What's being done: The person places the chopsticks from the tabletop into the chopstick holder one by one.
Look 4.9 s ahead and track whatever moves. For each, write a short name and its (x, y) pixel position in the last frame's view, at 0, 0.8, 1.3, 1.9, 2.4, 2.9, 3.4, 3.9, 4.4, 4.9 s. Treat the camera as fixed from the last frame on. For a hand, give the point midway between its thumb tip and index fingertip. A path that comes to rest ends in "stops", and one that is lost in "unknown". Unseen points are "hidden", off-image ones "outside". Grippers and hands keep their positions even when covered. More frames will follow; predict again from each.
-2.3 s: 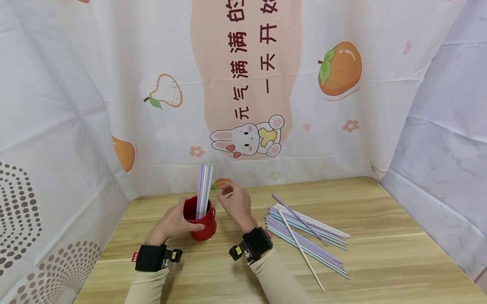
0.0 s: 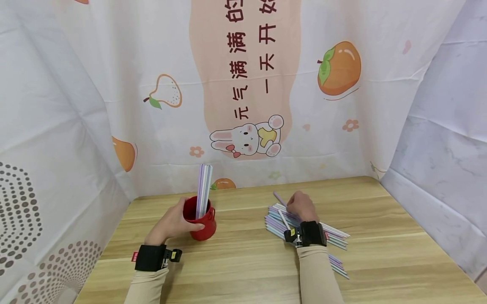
purple chopstick: (288, 207) (289, 198) (274, 190) (243, 175) (223, 170) (215, 179) (209, 193) (208, 192) hidden hidden
right hand: (295, 211) (290, 189) (279, 173) (253, 167) (236, 166) (222, 177) (215, 191) (213, 195) (229, 192) (282, 203)

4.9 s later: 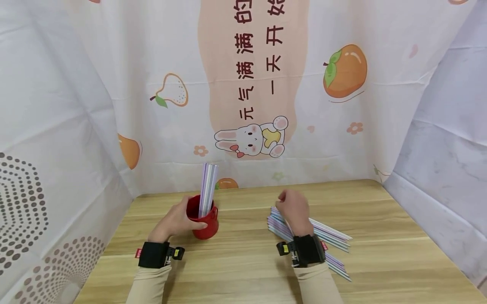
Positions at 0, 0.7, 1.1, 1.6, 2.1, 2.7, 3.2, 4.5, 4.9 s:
white chopstick: (299, 243) (293, 231) (294, 232) (300, 226) (278, 202) (261, 190) (225, 177) (214, 192) (213, 193)
right hand: (285, 203) (304, 236) (304, 235) (301, 217) (281, 199) (265, 178) (231, 168) (217, 188) (216, 191)

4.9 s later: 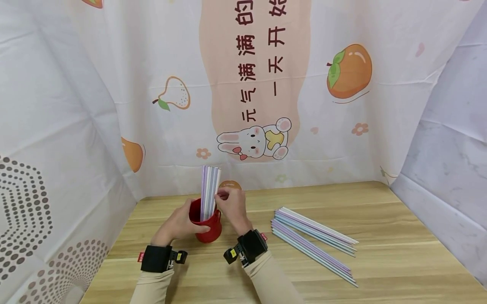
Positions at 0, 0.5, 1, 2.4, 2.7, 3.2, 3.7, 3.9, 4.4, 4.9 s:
right hand: (219, 194) (218, 195) (228, 194) (307, 217) (307, 219) (307, 220) (307, 222) (307, 226) (308, 226) (309, 219)

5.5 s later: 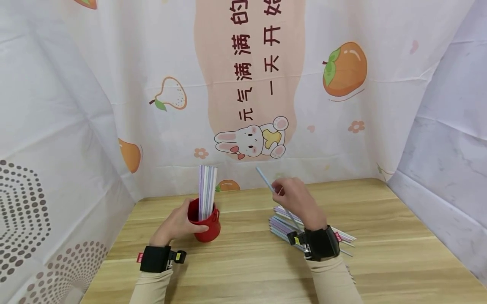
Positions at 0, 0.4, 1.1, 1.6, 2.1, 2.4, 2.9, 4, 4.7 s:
light blue chopstick: (280, 201) (257, 190) (232, 176) (222, 180) (216, 192) (214, 194) (214, 195) hidden hidden
light blue chopstick: (345, 253) (345, 253) (345, 253) (345, 253) (345, 253) (345, 253) (345, 253) (345, 253) (297, 230)
right hand: (278, 194) (256, 179) (236, 168) (227, 174) (221, 188) (220, 192) (230, 190) (301, 218) (302, 219)

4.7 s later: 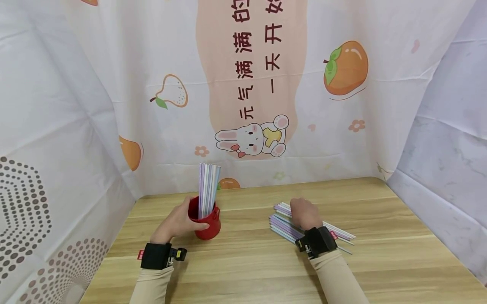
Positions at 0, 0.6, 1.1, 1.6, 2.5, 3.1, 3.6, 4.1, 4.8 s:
light blue chopstick: (300, 226) (301, 226) (302, 221) (286, 213) (234, 174) (223, 177) (216, 190) (216, 191) hidden
right hand: (302, 217) (302, 219) (299, 216) (279, 205) (242, 173) (225, 177) (219, 190) (219, 192) (257, 188)

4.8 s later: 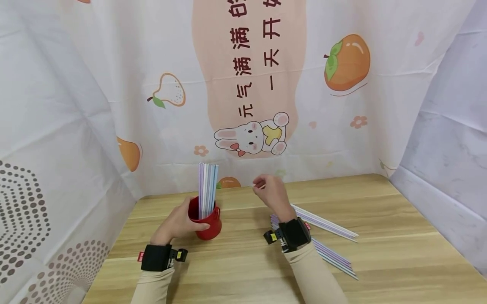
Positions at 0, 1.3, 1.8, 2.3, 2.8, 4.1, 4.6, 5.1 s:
white chopstick: (320, 218) (307, 212) (309, 211) (307, 210) (305, 209) (253, 174) (231, 170) (218, 183)
right hand: (258, 187) (319, 212) (318, 215) (314, 213) (306, 206) (257, 168) (235, 166) (220, 181)

